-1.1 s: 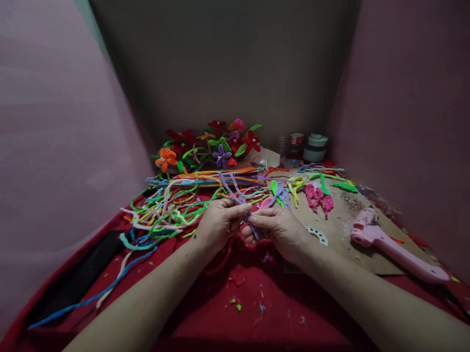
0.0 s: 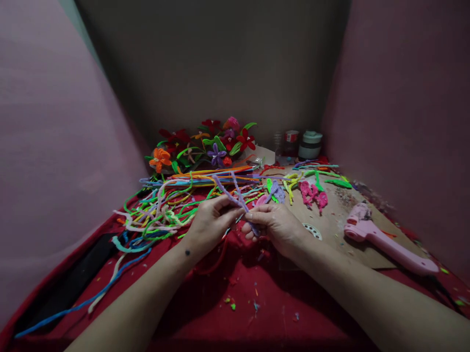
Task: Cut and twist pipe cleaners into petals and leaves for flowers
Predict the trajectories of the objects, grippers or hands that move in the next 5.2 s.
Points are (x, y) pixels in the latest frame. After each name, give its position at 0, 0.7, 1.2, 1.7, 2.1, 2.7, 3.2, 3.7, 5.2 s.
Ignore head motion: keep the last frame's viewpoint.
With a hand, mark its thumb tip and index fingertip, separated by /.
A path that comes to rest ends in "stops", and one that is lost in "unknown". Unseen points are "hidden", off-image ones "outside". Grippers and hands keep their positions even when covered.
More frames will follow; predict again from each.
lavender pipe cleaner: (245, 208) (240, 217) (242, 215) (244, 215) (243, 212) (243, 220) (247, 208) (249, 214) (253, 215)
left hand: (246, 210)/(245, 214) (243, 223)/(237, 230) (241, 216)/(244, 211) (245, 216)/(238, 227) (244, 211)/(238, 219) (242, 215)/(236, 224) (245, 216)/(239, 226) (252, 223)/(245, 226) (253, 220)/(249, 226)
right hand: (245, 216)/(246, 220) (248, 225)/(247, 236) (246, 216)/(246, 226) (247, 223)/(247, 235) (245, 219)/(248, 229) (244, 222)/(247, 235) (250, 212)/(253, 217) stops

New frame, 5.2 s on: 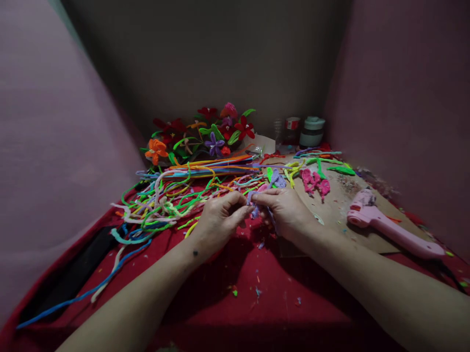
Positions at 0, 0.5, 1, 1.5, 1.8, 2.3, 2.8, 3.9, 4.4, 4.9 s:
lavender pipe cleaner: (253, 203) (253, 204) (245, 201) (251, 203) (253, 204) (252, 200) (241, 187) (242, 191) (246, 194) (247, 192)
left hand: (252, 208)/(249, 214) (254, 203)/(250, 217) (254, 209)/(244, 210) (255, 218)/(249, 204) (253, 222)/(248, 214) (251, 206)/(247, 210) (243, 197)/(236, 203) (242, 206)/(245, 200) (248, 209)/(246, 209) (251, 207)/(252, 200)
right hand: (251, 198)/(255, 206) (249, 198)/(252, 206) (244, 201)/(246, 207) (251, 192)/(253, 197) (252, 192)/(256, 197) (253, 190)/(255, 194) (249, 194)/(253, 203) (255, 199)/(250, 204) (258, 201)/(256, 205) (256, 203)/(252, 203)

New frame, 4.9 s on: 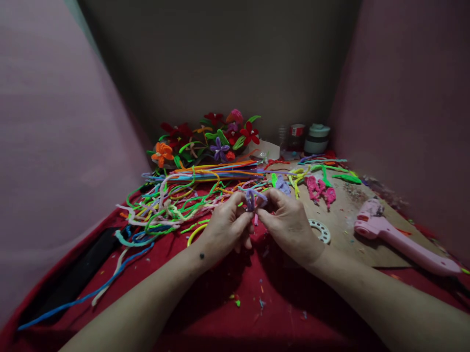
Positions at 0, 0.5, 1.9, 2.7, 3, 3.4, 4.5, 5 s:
lavender pipe cleaner: (253, 198) (255, 201) (258, 211) (253, 209) (253, 210) (253, 209) (251, 209) (255, 201)
left hand: (257, 214)/(257, 206) (260, 222)/(260, 221) (256, 212)/(255, 218) (257, 212)/(252, 216) (255, 216)/(248, 218) (252, 210)/(248, 211) (252, 204)/(249, 210) (251, 201)/(249, 208)
right hand: (262, 209)/(258, 209) (253, 207)/(249, 205) (258, 198)/(264, 202) (253, 207)/(253, 202) (252, 209)/(255, 201) (248, 209)/(248, 218) (244, 221)/(245, 224) (249, 211)/(253, 213)

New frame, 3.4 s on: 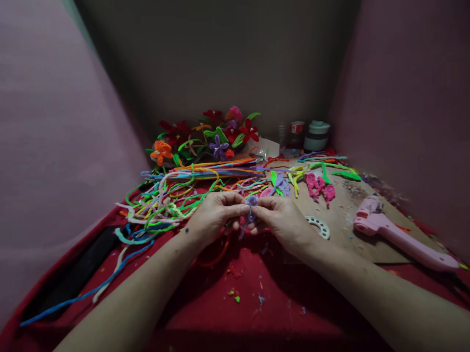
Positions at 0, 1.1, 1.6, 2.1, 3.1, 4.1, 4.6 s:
left hand: (251, 207)/(247, 208) (250, 202)/(248, 207) (250, 198)/(247, 205) (256, 219)/(254, 228) (250, 202)/(248, 207) (248, 215)/(249, 212) (250, 201)/(248, 210)
right hand: (246, 206)/(246, 215) (243, 218)/(244, 221) (247, 208)/(252, 210) (252, 200)/(255, 205) (247, 213)/(252, 217) (246, 219)/(250, 221) (247, 222)/(258, 224)

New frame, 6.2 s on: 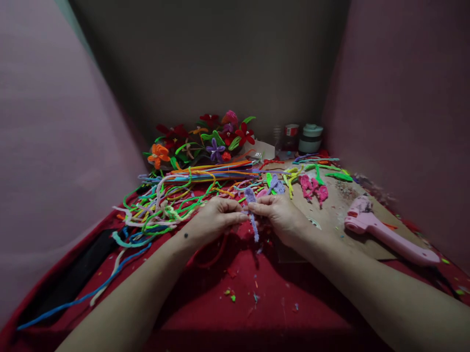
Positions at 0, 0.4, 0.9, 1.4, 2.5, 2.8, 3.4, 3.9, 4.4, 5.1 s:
lavender pipe cleaner: (251, 208) (251, 200) (251, 199) (255, 199) (254, 202) (253, 203) (248, 203) (250, 202) stops
left hand: (249, 216)/(240, 226) (250, 206)/(248, 209) (250, 207)/(247, 210) (248, 210)/(251, 212) (250, 214)/(244, 225) (250, 208)/(245, 215) (249, 207)/(243, 218) (248, 207)/(245, 219) (245, 207)/(241, 215) (242, 210)/(242, 213)
right hand: (246, 204)/(255, 215) (250, 199)/(253, 206) (250, 202)/(253, 204) (249, 202)/(252, 205) (248, 201)/(252, 208) (253, 194)/(253, 205) (253, 196)/(256, 206) (250, 198)/(252, 205) (248, 203)/(248, 205) (247, 207)/(252, 214)

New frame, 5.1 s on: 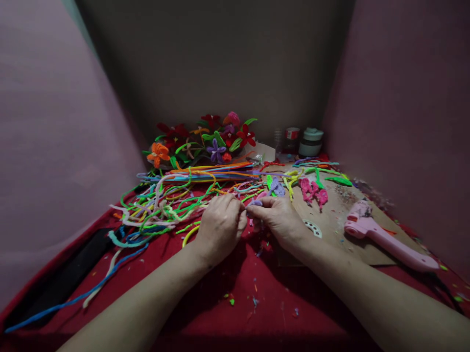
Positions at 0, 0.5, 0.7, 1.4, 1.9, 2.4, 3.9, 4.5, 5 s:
left hand: (243, 212)/(243, 214) (242, 211)/(244, 217) (245, 212)/(246, 218) (253, 210)/(247, 220) (252, 211)/(246, 220) (251, 211)/(244, 217) (251, 212)/(246, 224) (244, 214)/(243, 221) (236, 211)/(241, 217)
right hand: (247, 208)/(252, 216) (250, 212)/(253, 214) (250, 213)/(252, 214) (247, 204)/(251, 206) (251, 201)/(253, 203) (254, 196)/(253, 196) (251, 195)/(254, 209) (246, 207)/(253, 212) (246, 208)/(254, 211)

